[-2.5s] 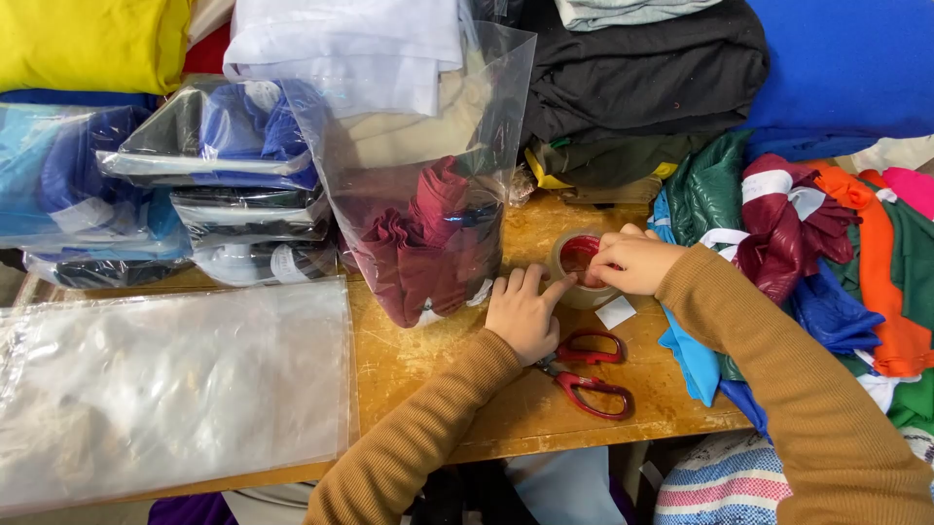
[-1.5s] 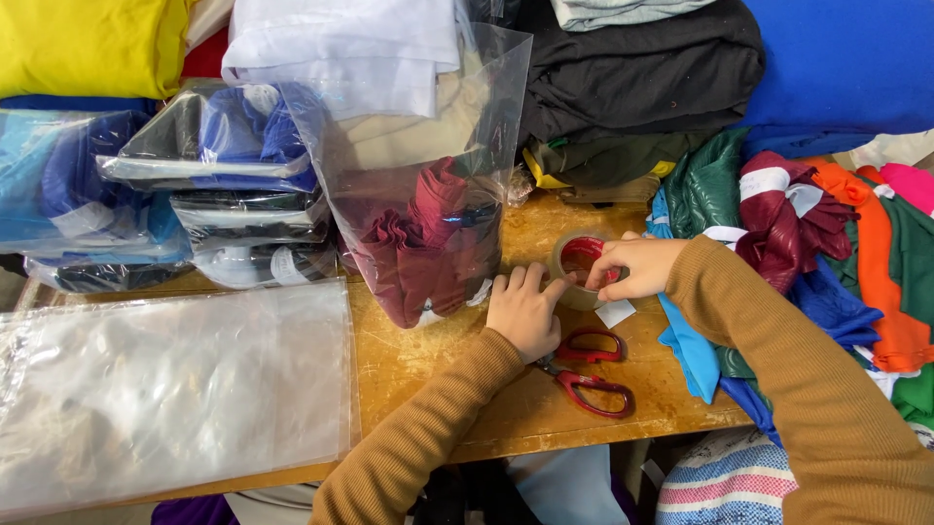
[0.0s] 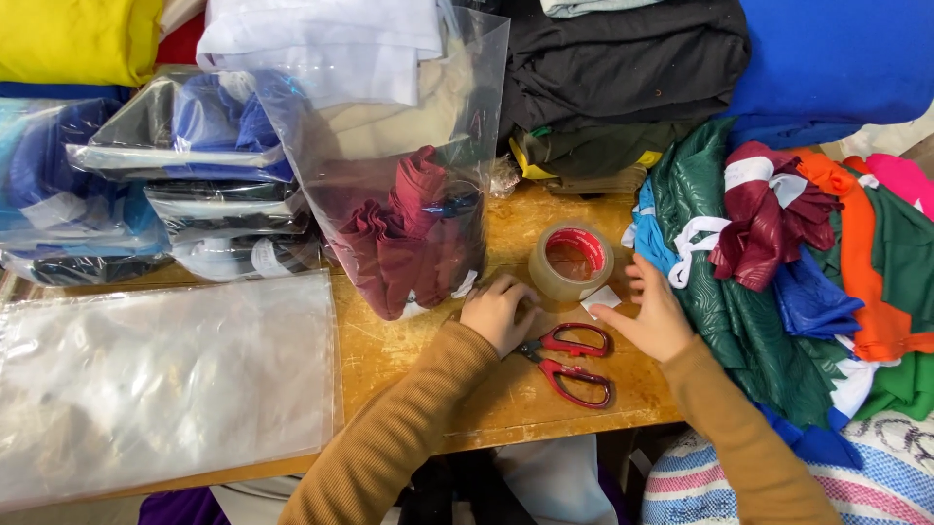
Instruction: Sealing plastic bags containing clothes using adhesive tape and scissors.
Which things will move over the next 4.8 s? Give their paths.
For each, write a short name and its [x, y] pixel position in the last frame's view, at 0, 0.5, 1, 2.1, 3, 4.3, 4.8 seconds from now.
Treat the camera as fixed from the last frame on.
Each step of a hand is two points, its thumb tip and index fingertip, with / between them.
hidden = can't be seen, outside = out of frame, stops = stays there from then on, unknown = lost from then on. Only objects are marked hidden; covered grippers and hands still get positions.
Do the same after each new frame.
roll of clear tape with red core: [571, 262] [568, 259] [527, 248] [537, 244] [565, 237] stops
red-handled scissors: [553, 359] [553, 359] [553, 359] [553, 359] [548, 351] [565, 272] [516, 270]
left hand: [532, 314]/[530, 302] [523, 301]/[518, 302] [494, 315]/[487, 315] [503, 305]/[496, 307] [489, 304]/[486, 298] stops
right hand: [594, 315]/[638, 259] [565, 301]/[589, 230] [592, 274]/[600, 221] [549, 277]/[561, 212] [562, 388]/[560, 328] [606, 303]/[578, 245] [530, 249]/[519, 242]

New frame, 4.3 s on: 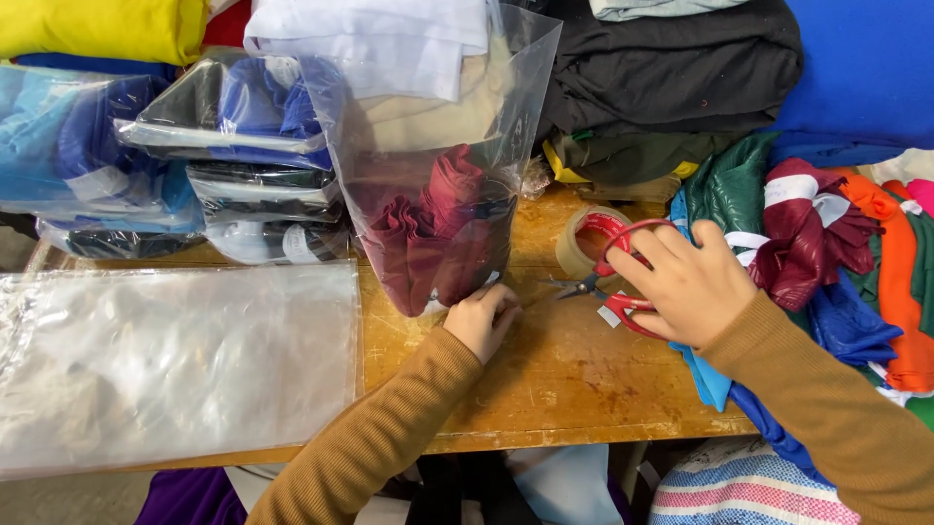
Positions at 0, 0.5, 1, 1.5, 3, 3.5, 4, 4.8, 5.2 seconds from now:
red-handled scissors: [606, 281] [556, 276] [550, 278] [554, 280] [554, 280] [553, 280] [593, 288] [564, 293] [556, 291]
right hand: [636, 314]/[614, 254] [563, 255]/[553, 247] [551, 255]/[550, 252] [557, 251]/[561, 258] [551, 250]/[557, 256] [555, 250]/[558, 255] [616, 280]/[601, 264] [576, 273]/[573, 276] [565, 271]/[566, 272]

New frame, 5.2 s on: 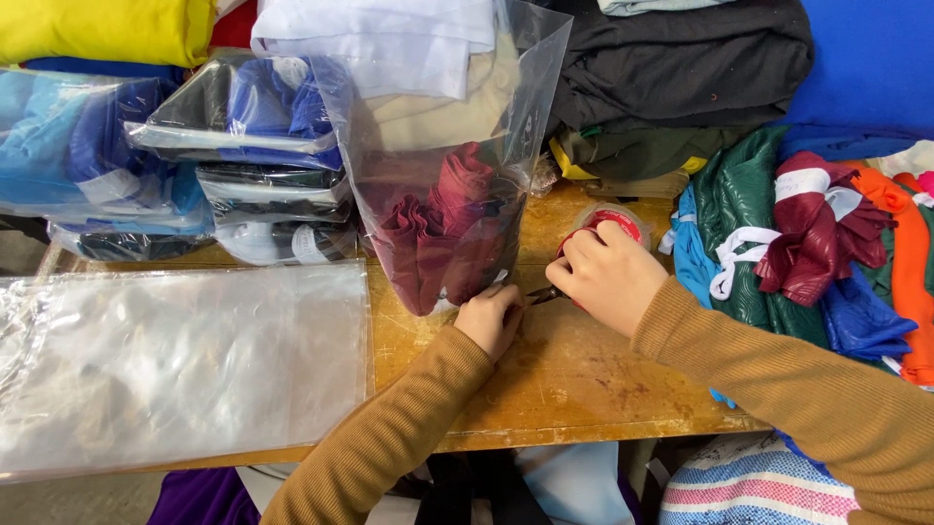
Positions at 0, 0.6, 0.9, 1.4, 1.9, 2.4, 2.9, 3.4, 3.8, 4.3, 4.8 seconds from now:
red-handled scissors: [565, 287] [563, 289] [558, 292] [557, 293] [583, 315] [613, 333] stops
left hand: [520, 311]/[518, 307] [521, 310]/[518, 307] [522, 311]/[517, 307] [523, 310]/[517, 306] [522, 305]/[518, 302] [525, 301]/[520, 297] [552, 338]/[544, 318] [563, 340]/[546, 308] [562, 329]/[555, 302] [619, 283]/[617, 204] [625, 276]/[621, 203]
right hand: [574, 267]/[574, 268] [569, 266]/[571, 269] [559, 271]/[564, 273] [557, 271]/[564, 272] [597, 298]/[592, 293] [633, 358]/[621, 312] [558, 351]/[557, 321] [659, 263]/[658, 259] [628, 245]/[640, 239] [640, 243]/[668, 223] [638, 242]/[667, 224]

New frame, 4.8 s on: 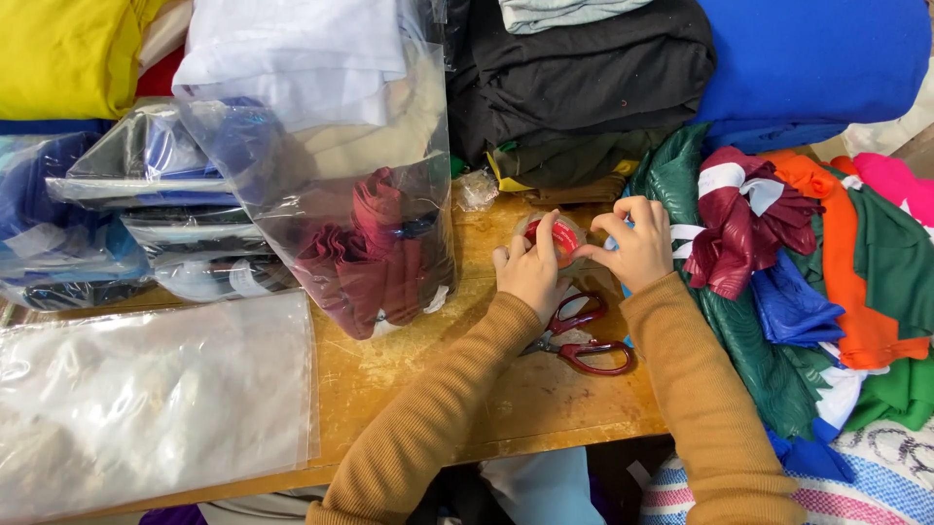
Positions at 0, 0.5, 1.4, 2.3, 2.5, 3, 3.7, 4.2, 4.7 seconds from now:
red-handled scissors: [565, 341] [565, 341] [565, 341] [559, 341] [561, 340] [576, 348] [566, 346] [573, 362] [610, 359]
left hand: [565, 284]/[551, 213] [565, 283]/[548, 213] [570, 278]/[548, 218] [499, 304]/[501, 268] [498, 307]/[501, 280] [489, 314]/[494, 304] [504, 336]/[501, 327] [505, 338]/[504, 337] [507, 361]/[497, 352]
right hand: [574, 249]/[600, 230] [573, 249]/[600, 234] [600, 233]/[594, 206] [572, 364]/[562, 326] [583, 353]/[566, 310] [605, 358]/[586, 332] [583, 368]/[571, 323] [583, 393]/[583, 341] [622, 391]/[627, 346]

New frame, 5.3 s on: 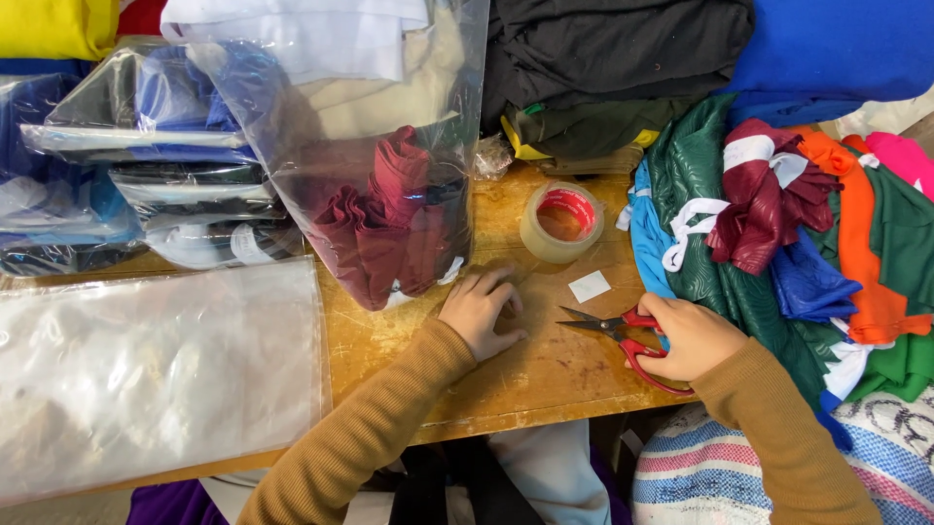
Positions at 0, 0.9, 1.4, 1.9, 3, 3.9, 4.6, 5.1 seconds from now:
red-handled scissors: [625, 331] [625, 331] [623, 330] [622, 330] [623, 331] [530, 270] stops
left hand: [521, 336]/[512, 312] [518, 329]/[510, 321] [519, 329]/[510, 283] [517, 313]/[507, 303] [510, 286]/[505, 271] [514, 321]/[491, 282] [490, 297]/[480, 265] [498, 282]/[492, 275]
right hand: [639, 360]/[643, 320] [638, 359]/[642, 320] [637, 360]/[641, 319] [638, 359]/[641, 320] [638, 359]/[641, 321] [508, 290]/[532, 253] [524, 278]/[540, 255] [527, 286]/[538, 260]

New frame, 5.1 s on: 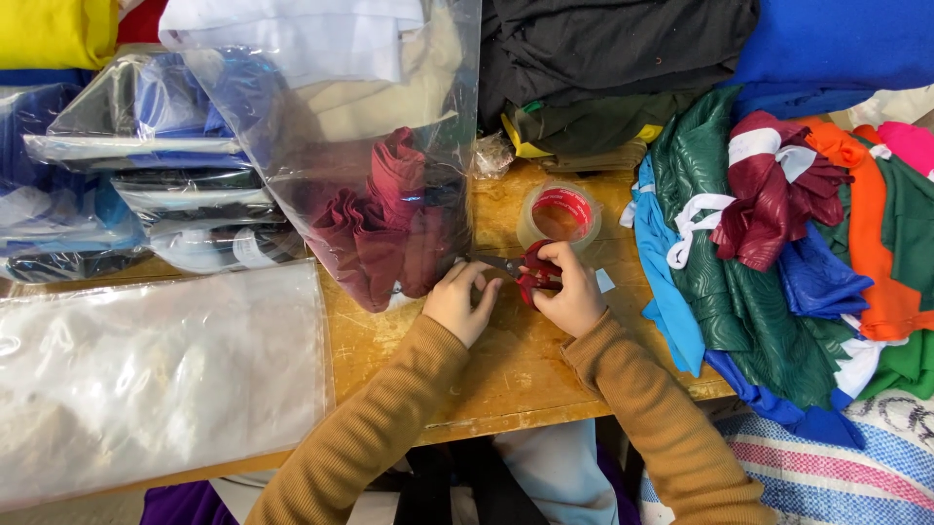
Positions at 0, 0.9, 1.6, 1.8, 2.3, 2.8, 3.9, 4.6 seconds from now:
red-handled scissors: [527, 271] [553, 282] [532, 275] [529, 272] [524, 277] stops
left hand: [498, 281]/[492, 274] [493, 284]/[492, 282] [486, 297]/[486, 290] stops
right hand: [527, 285]/[538, 259] [538, 306]/[572, 258] [561, 279]/[528, 250] [530, 252]/[529, 250] [522, 256]/[521, 255] [520, 256]/[520, 253] [538, 259]/[539, 262] [539, 264]/[540, 267]

